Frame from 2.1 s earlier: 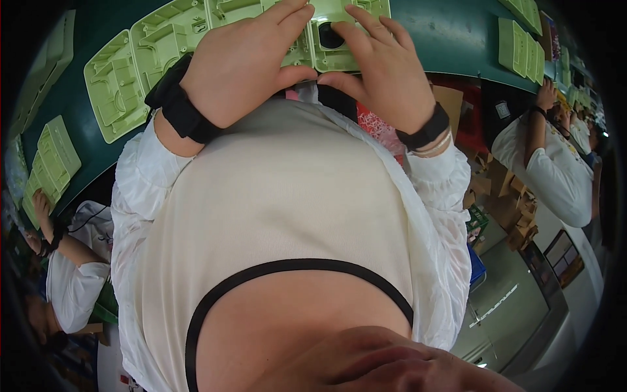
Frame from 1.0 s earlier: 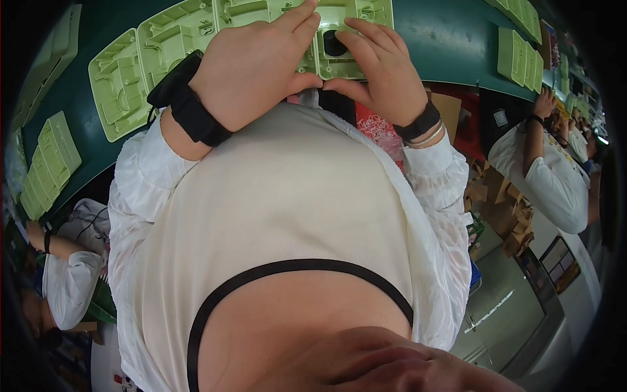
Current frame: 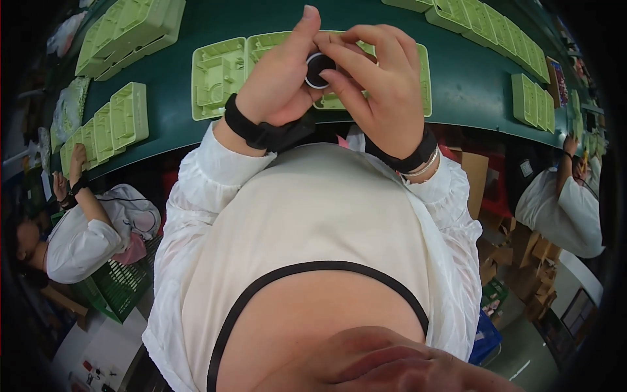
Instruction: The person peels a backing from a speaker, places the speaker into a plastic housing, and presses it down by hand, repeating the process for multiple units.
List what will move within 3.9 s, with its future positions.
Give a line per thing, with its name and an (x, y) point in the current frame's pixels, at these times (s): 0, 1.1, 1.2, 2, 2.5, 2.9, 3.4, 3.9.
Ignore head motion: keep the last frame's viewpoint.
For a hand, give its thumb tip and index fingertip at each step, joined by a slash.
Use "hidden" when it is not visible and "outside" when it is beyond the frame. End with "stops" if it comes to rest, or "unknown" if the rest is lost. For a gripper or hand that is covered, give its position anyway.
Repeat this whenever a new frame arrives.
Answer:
round black speaker: (320, 70) (312, 57) (309, 55) (343, 90) (340, 109) (336, 101) (334, 82) (332, 86)
stack of round black speakers: (316, 74) (278, 72) (278, 71) (296, 92) hidden hidden hidden hidden
left hand: (307, 15)/(342, 35) (309, 65)/(313, 65) (309, 64)/(314, 64) (325, 100)/(325, 96) (317, 103)/(321, 105) (309, 97)/(316, 100) (322, 110)/(311, 55) (321, 111)/(310, 58)
right hand: (336, 73)/(330, 48) (331, 68)/(328, 52) (329, 72)/(322, 60) (362, 96)/(361, 90) (447, 166)/(452, 162) (356, 109)/(354, 97) (343, 78)/(342, 70) (339, 76)/(334, 73)

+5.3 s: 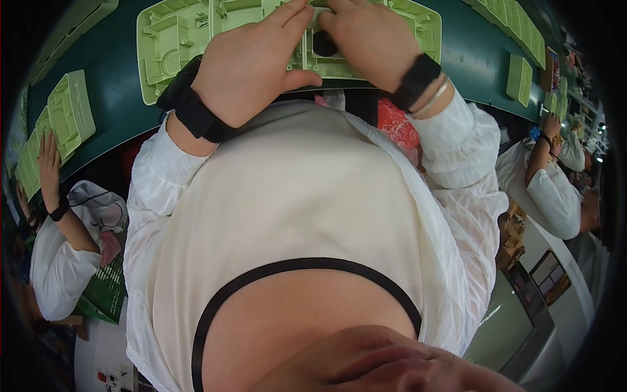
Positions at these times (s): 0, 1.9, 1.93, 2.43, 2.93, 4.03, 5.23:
round black speaker: (325, 43) hidden hidden (161, 160) (161, 160) hidden hidden
round black speaker: hidden (119, 127) (108, 147) (113, 159) (136, 128) (147, 130) (110, 156)
stack of round black speakers: hidden (120, 131) (120, 133) (117, 151) (118, 155) (122, 152) hidden
left hand: (316, 79)/(310, 10) (70, 97)/(132, 57) (71, 99)/(131, 58) (88, 121)/(114, 103) (136, 149)/(142, 136) (143, 148)/(142, 142) (106, 184)/(111, 166)
right hand: (339, 34)/(340, 29) (107, 150)/(95, 132) (106, 153)/(93, 137) (123, 146)/(109, 145) (137, 124)/(134, 108) (175, 130)/(165, 125) (127, 154)/(112, 150)

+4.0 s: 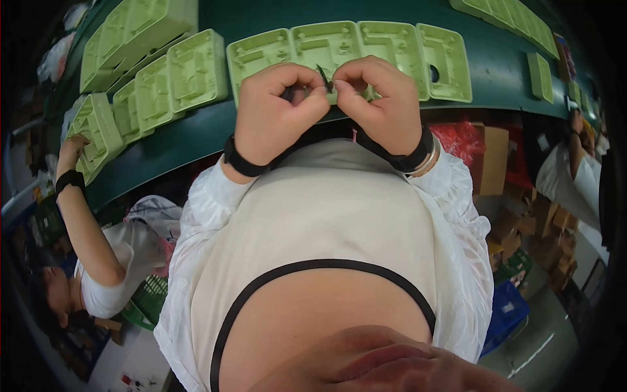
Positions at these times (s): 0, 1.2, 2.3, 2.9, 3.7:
round black speaker: (324, 78) (305, 75) (294, 84) stops
left hand: (318, 92)/(315, 89) (272, 111)/(279, 100) (289, 117)/(272, 70) stops
right hand: (349, 84)/(345, 76) (326, 77)/(321, 64) (304, 74)/(302, 73) (303, 75)/(304, 72) (305, 111)/(290, 71)

